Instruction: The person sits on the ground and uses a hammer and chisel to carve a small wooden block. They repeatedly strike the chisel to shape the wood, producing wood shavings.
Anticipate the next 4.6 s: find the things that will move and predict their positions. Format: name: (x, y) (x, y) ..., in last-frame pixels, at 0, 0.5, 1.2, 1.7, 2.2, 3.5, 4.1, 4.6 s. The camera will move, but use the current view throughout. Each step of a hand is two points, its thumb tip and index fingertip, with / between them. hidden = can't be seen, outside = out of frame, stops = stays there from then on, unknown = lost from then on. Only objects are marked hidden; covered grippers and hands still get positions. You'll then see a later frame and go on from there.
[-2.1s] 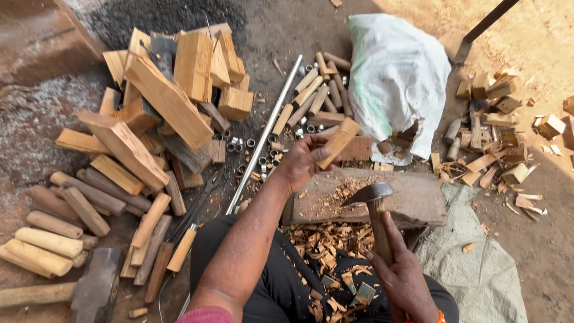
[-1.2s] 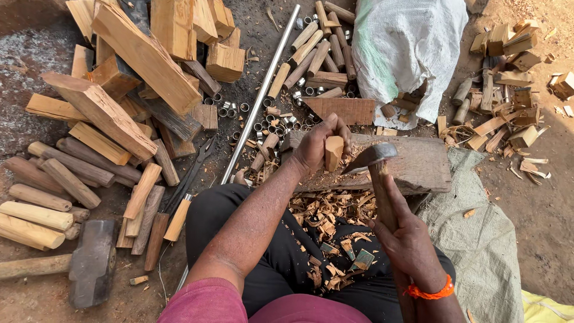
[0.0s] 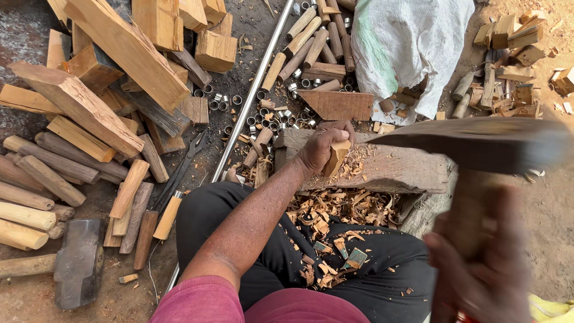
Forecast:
adze hammer with wooden handle: (474, 197) (500, 207) (411, 186) (414, 186) (408, 189) (367, 190) (384, 193) (383, 194)
left hand: (343, 135)/(349, 144) (345, 138)/(350, 148) (346, 134)/(351, 143) (349, 133)/(352, 141) (347, 130)/(352, 139) (351, 135)/(351, 143) (339, 124)/(344, 136) (340, 126)/(344, 137)
right hand: (421, 239)/(473, 182) (413, 235)/(460, 171) (394, 225)/(433, 165) (394, 227)/(428, 167) (395, 235)/(425, 183) (369, 228)/(393, 177) (369, 231)/(390, 181) (368, 232)/(388, 182)

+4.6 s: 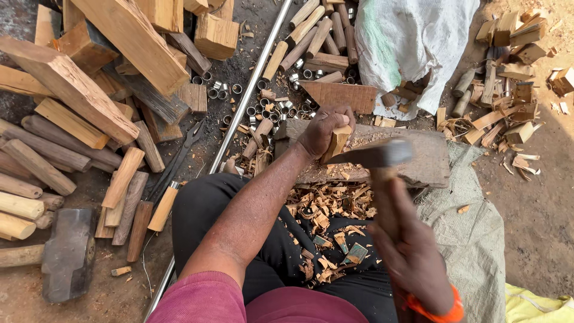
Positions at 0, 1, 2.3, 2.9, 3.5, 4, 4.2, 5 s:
adze hammer with wooden handle: (386, 188) (429, 171) (415, 177) (389, 173) (420, 179) (415, 184) (386, 187) (454, 183)
right hand: (369, 227)/(391, 177) (405, 217)/(453, 154) (388, 219)/(421, 165) (389, 218)/(421, 162) (392, 226)/(436, 175) (391, 232)/(433, 181) (369, 226)/(396, 176) (414, 227)/(475, 169)

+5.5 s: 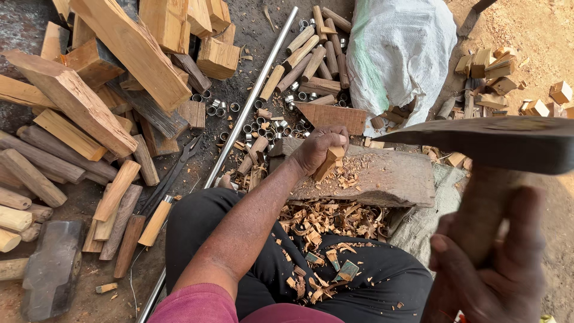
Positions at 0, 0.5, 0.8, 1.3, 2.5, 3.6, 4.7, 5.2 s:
adze hammer with wooden handle: (484, 206) (489, 206) (387, 185) (388, 190) (425, 211) (388, 182) (416, 195) (418, 199)
left hand: (339, 140)/(341, 146) (340, 137)/(341, 144) (342, 133)/(342, 141) (340, 132)/(341, 141) (338, 130)/(337, 140) (339, 129)/(337, 142) (342, 130)/(338, 142) (338, 126)/(335, 139)
right hand: (431, 243)/(505, 187) (436, 245)/(516, 194) (374, 223)/(404, 167) (382, 230)/(410, 179) (389, 242)/(432, 190) (376, 223)/(409, 167) (395, 244)/(431, 192) (393, 245)/(433, 196)

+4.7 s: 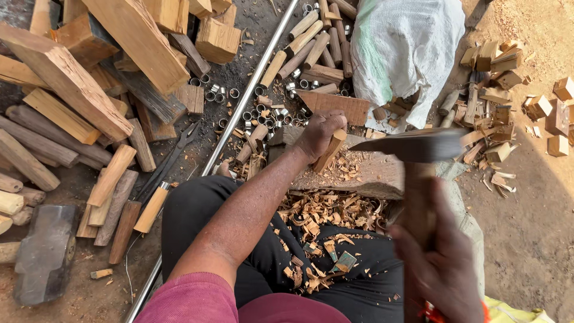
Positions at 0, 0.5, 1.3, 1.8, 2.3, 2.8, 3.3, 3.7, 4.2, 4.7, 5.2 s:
adze hammer with wooden handle: (419, 190) (421, 194) (363, 191) (371, 187) (392, 178) (400, 182) (406, 182) (381, 182) (367, 189) (374, 187) (368, 196)
right hand: (395, 239)/(434, 188) (393, 240)/(436, 192) (354, 228)/(374, 183) (363, 228)/(383, 182) (385, 224)/(422, 170) (382, 220)/(417, 167) (387, 222)/(429, 169) (374, 219)/(404, 168) (356, 225)/(379, 170) (361, 228)/(385, 180) (353, 231)/(379, 187)

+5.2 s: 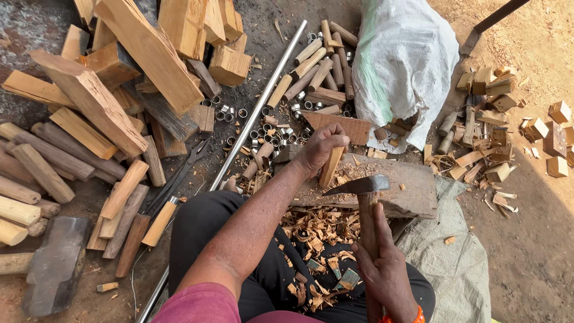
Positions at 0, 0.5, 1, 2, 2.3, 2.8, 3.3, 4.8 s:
adze hammer with wooden handle: (368, 213) (362, 212) (469, 216) (491, 221) (440, 201) (398, 200) (422, 194) (369, 211)
left hand: (345, 140)/(341, 144) (350, 137)/(344, 144) (347, 146)/(347, 155) (345, 144)/(344, 152) (346, 145)/(345, 154) (345, 143)/(345, 151) (343, 141)/(342, 150) (346, 141)/(342, 146)
right hand: (354, 247)/(378, 204) (351, 245)/(375, 203) (423, 254)/(495, 209) (431, 254)/(508, 210) (412, 243)/(468, 191) (387, 248)/(421, 201) (400, 238)/(451, 185) (358, 244)/(380, 203)

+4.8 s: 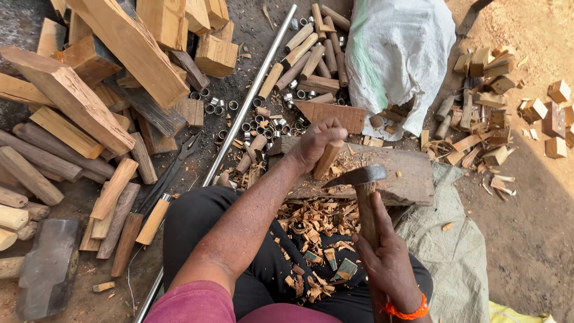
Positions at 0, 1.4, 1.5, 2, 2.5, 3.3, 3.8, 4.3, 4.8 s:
small light wooden block: (327, 159) (327, 163) (327, 163) (329, 163) (326, 161) (328, 161) (320, 166) (317, 150) (322, 154)
adze hammer with wooden handle: (366, 204) (466, 189) (470, 190) (425, 190) (400, 192) (416, 205) (425, 209) (360, 200) (374, 197)
left hand: (342, 133)/(339, 139) (340, 140)/(341, 149) (341, 140)/(342, 149) (341, 139)/(342, 147) (339, 136)/(341, 144) (335, 133)/(337, 143) (345, 133)/(339, 153) (328, 113)/(329, 133) (336, 122)/(335, 136)
right hand: (356, 237)/(378, 196) (424, 233)/(491, 180) (420, 230)/(494, 172) (388, 230)/(435, 174) (373, 233)/(408, 181) (381, 239)/(416, 192) (391, 244)/(436, 192) (354, 238)/(376, 193) (367, 242)/(390, 192)

